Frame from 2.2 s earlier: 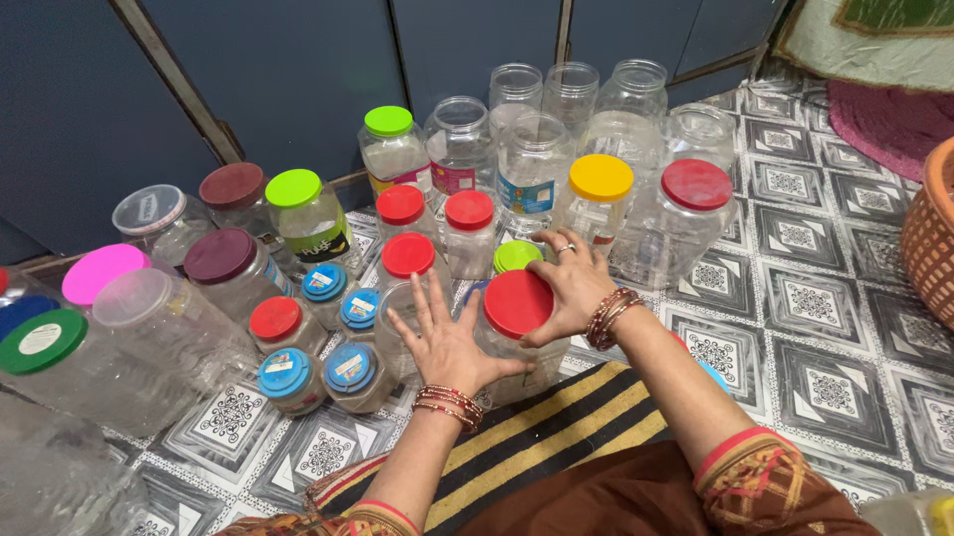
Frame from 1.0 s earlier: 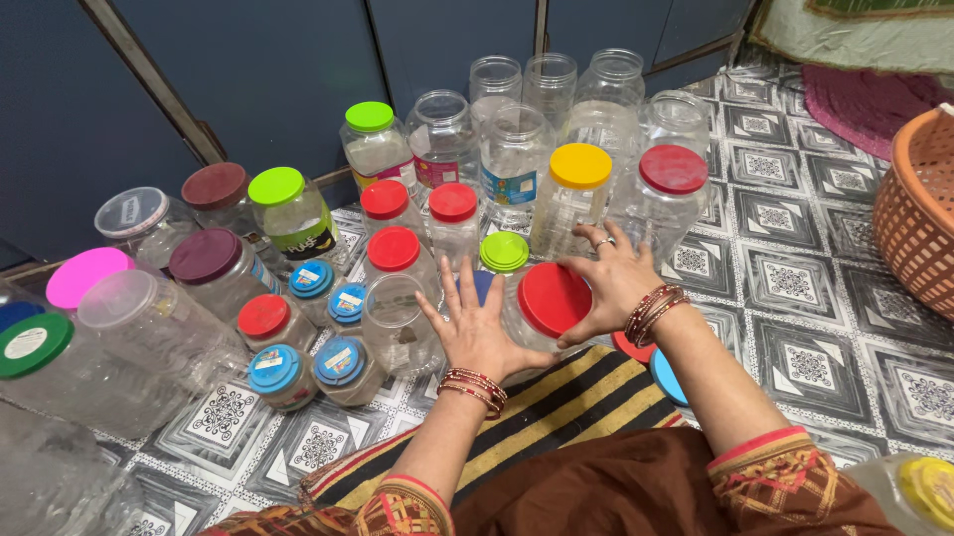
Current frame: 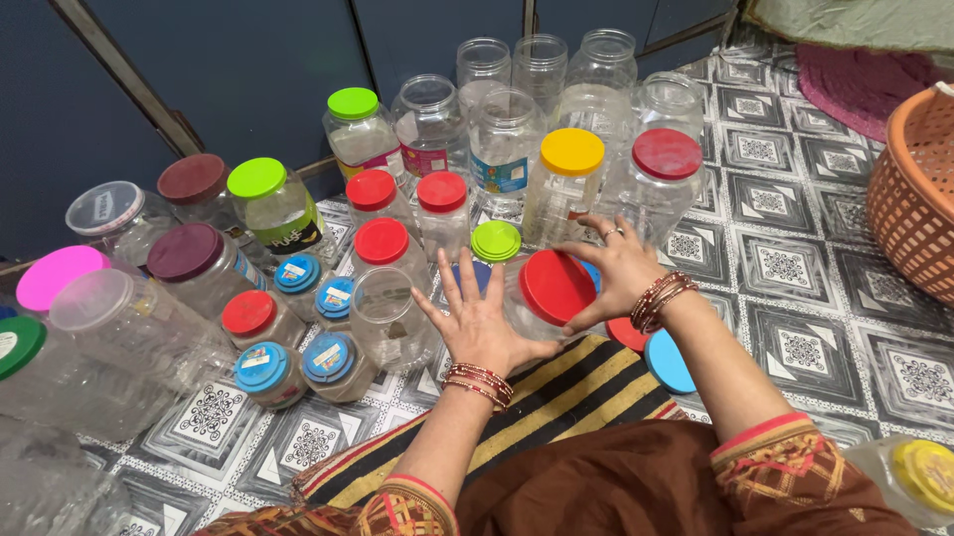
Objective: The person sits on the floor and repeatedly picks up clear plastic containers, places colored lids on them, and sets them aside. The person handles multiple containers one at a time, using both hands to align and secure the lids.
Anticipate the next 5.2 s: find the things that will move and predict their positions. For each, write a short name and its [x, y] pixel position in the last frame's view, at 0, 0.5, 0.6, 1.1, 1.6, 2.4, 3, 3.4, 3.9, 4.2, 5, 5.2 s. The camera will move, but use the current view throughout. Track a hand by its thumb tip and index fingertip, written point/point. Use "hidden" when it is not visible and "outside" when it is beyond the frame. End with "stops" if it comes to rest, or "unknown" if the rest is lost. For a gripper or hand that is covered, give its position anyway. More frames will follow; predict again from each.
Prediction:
red plastic lid: [558, 286] [549, 290] [547, 291] [541, 292] [549, 288] [549, 293] [546, 291] [543, 290] [577, 259] [641, 225] [702, 194] [708, 199]
clear plastic jar with small label: [526, 310] [519, 314] [518, 315] [512, 318] [519, 312] [518, 317] [518, 316] [517, 311] [539, 295] [617, 277] [682, 247] [685, 250]
left hand: [559, 352]/[492, 259] [551, 358]/[490, 266] [552, 359]/[491, 265] [543, 360]/[477, 270] [552, 359]/[489, 266] [549, 361]/[485, 269] [549, 360]/[486, 267] [547, 361]/[481, 270] [564, 355]/[486, 260] [569, 363]/[506, 264] [572, 360]/[529, 275] [569, 363]/[527, 278]
right hand: [575, 339]/[558, 250] [556, 346]/[540, 247] [556, 345]/[546, 251] [562, 345]/[552, 257] [556, 340]/[555, 256] [560, 344]/[550, 255] [555, 344]/[551, 254] [548, 344]/[552, 249] [576, 311]/[600, 225] [636, 281]/[673, 195] [682, 236]/[735, 183] [688, 238]/[741, 197]

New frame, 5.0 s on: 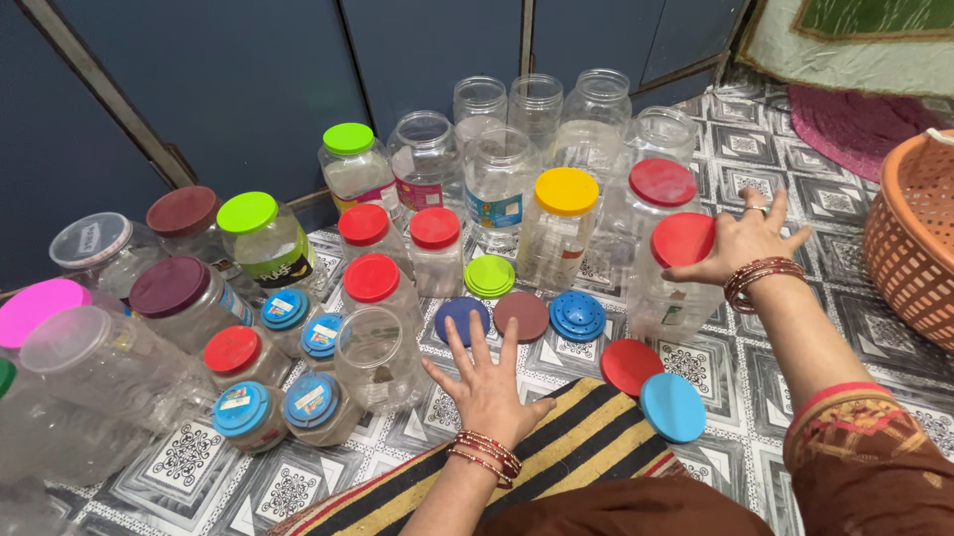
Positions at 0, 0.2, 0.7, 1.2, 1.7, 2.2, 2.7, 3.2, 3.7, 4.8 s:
clear jar with blue label: [498, 185] [498, 185] [498, 185] [498, 185] [498, 185] [498, 185] [498, 185] [498, 185] [498, 185] [483, 139]
left hand: [554, 410]/[510, 321] [551, 413]/[509, 323] [556, 417]/[519, 328] [576, 426]/[546, 328] [589, 423]/[552, 327] [607, 397]/[575, 303] [529, 400]/[511, 303] [511, 360]/[479, 283] [492, 346]/[455, 283] [485, 352]/[436, 276]
right hand: [668, 281]/[721, 228] [675, 283]/[727, 242] [678, 284]/[737, 229] [691, 281]/[711, 229] [684, 268]/[691, 210] [646, 283]/[654, 219] [563, 277]/[562, 216] [513, 227]/[515, 185] [505, 188]/[502, 168] [522, 146]/[523, 142]

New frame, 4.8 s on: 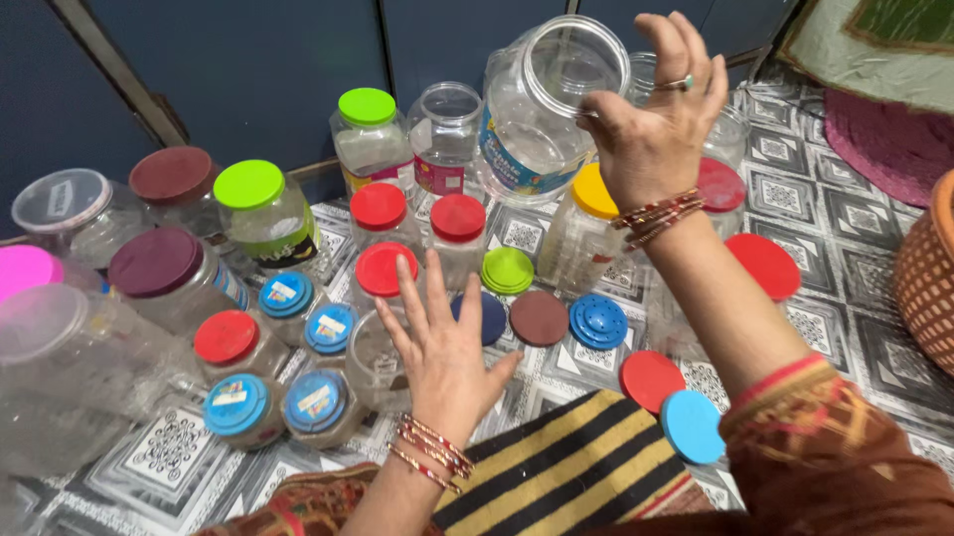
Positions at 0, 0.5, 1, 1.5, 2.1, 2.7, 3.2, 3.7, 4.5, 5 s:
clear jar with blue label: [544, 116] [540, 310] [514, 373] [514, 365] [517, 347] [516, 362] [522, 372] [528, 377] stops
maroon plastic lid: [538, 317] [538, 317] [538, 317] [538, 317] [535, 315] [594, 284] [558, 344] [564, 351] stops
left hand: [520, 359]/[472, 270] [525, 387]/[462, 284] [536, 406]/[482, 302] [539, 401]/[476, 300] [533, 402]/[485, 295] [521, 428]/[471, 311] [547, 439]/[512, 313] [551, 441]/[511, 310] [556, 442]/[515, 311] [557, 445]/[520, 315]
right hand: [586, 128]/[589, 124] [582, 314]/[590, 307] [543, 394]/[538, 382] [581, 334]/[586, 297] [555, 340]/[561, 314] [594, 345]/[622, 250] [570, 409]/[572, 297] [579, 421]/[575, 301] [577, 415]/[575, 296] [585, 422]/[574, 299]

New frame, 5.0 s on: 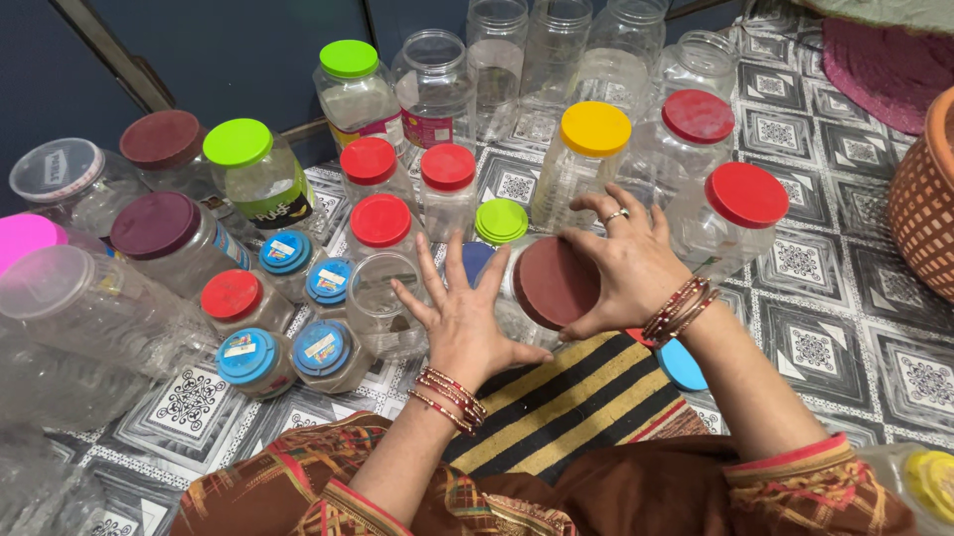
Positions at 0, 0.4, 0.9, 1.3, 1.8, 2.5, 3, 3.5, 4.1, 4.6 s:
right hand: [573, 343]/[558, 228] [567, 350]/[540, 221] [585, 344]/[541, 238] [587, 344]/[527, 238] [595, 349]/[566, 222] [585, 347]/[559, 235] [570, 351]/[564, 224] [557, 340]/[582, 229] [557, 351]/[570, 216] [547, 336]/[587, 234]

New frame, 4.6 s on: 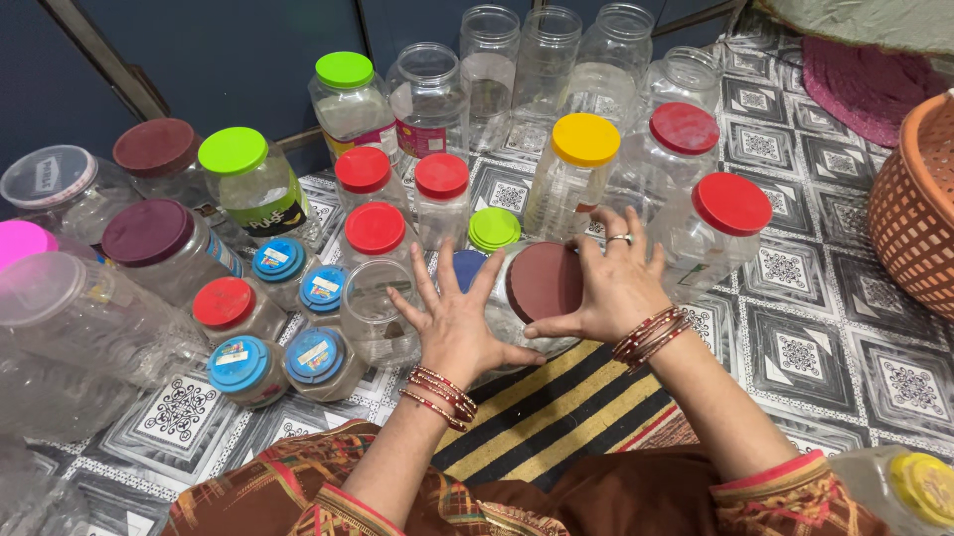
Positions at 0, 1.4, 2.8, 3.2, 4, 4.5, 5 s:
clear jar with blue label: [513, 311] [517, 313] [514, 312] [516, 313] [587, 278] [622, 243] [644, 235]
maroon plastic lid: [546, 281] [552, 285] [547, 284] [549, 284] [623, 231] [657, 193] [679, 180]
left hand: [538, 371]/[500, 252] [539, 369]/[502, 252] [536, 370]/[502, 252] [538, 370]/[502, 252] [538, 349]/[506, 263] stops
right hand: [541, 341]/[579, 241] [561, 354]/[556, 238] [545, 347]/[580, 248] [549, 346]/[571, 245] [613, 292]/[656, 205] [637, 248]/[691, 171] [662, 230]/[719, 168]

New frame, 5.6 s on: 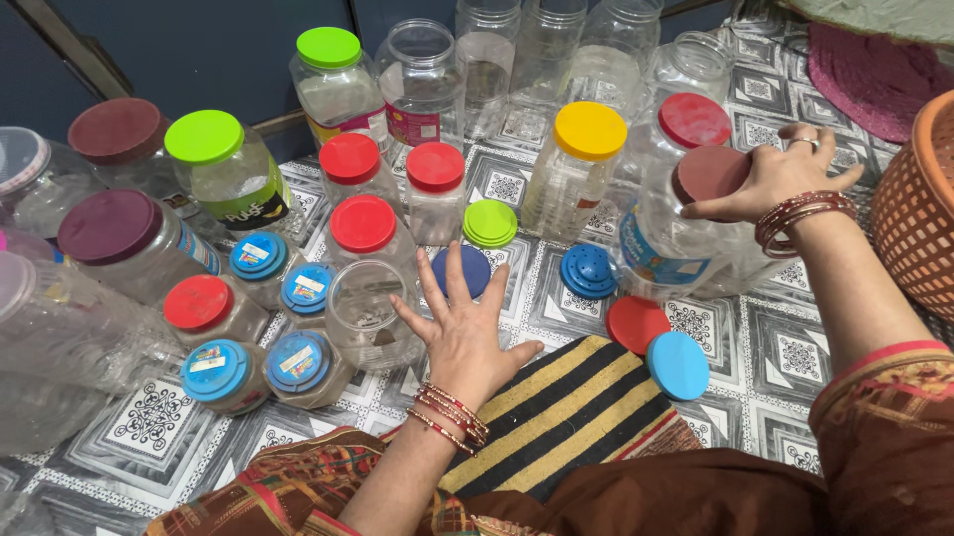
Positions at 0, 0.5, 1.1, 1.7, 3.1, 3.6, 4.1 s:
clear wide plastic jar: [690, 71] [690, 71] [690, 71] [690, 71] [690, 71] [680, 63] [694, 42]
left hand: [535, 356]/[503, 265] [537, 355]/[505, 264] [558, 368]/[539, 289] [573, 373]/[564, 289] [548, 302]/[525, 281] unknown
right hand: [690, 217]/[756, 169] [688, 223]/[753, 179] [674, 227]/[747, 176] [650, 225]/[686, 167] [665, 66]/[687, 54] [690, 57]/[700, 49] [723, 27]/[722, 30]

